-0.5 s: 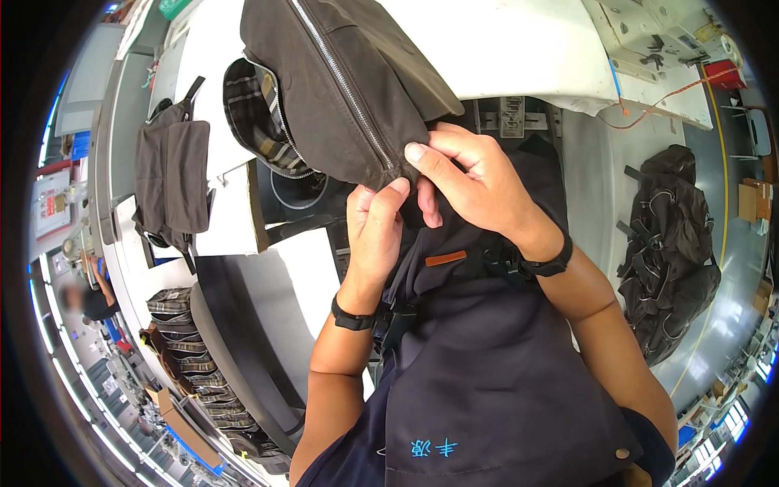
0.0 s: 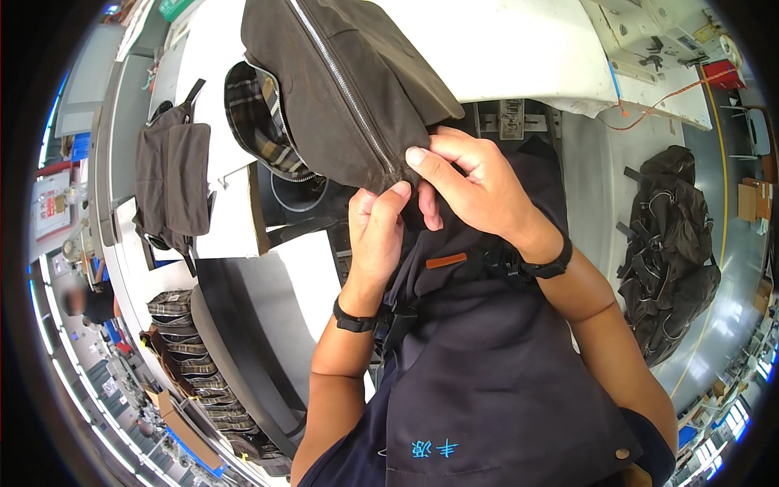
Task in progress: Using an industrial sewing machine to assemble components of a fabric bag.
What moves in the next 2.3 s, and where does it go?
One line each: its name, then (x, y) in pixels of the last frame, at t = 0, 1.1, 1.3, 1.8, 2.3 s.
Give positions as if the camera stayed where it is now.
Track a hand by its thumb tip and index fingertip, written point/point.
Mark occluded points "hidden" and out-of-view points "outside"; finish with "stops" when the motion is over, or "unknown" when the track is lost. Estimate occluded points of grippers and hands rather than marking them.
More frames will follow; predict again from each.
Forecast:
dark brown zippered bag with plaid lining: (344, 90) (339, 91) (340, 92) (359, 118) (316, 106)
left hand: (401, 185)/(428, 178) (402, 183)/(428, 185) (407, 180)/(435, 184) (422, 215)/(442, 189) (412, 210)/(430, 196)
right hand: (413, 155)/(426, 189) (447, 182)/(446, 187) (443, 169)/(440, 183) (478, 106)/(464, 115) (405, 196)/(377, 155)

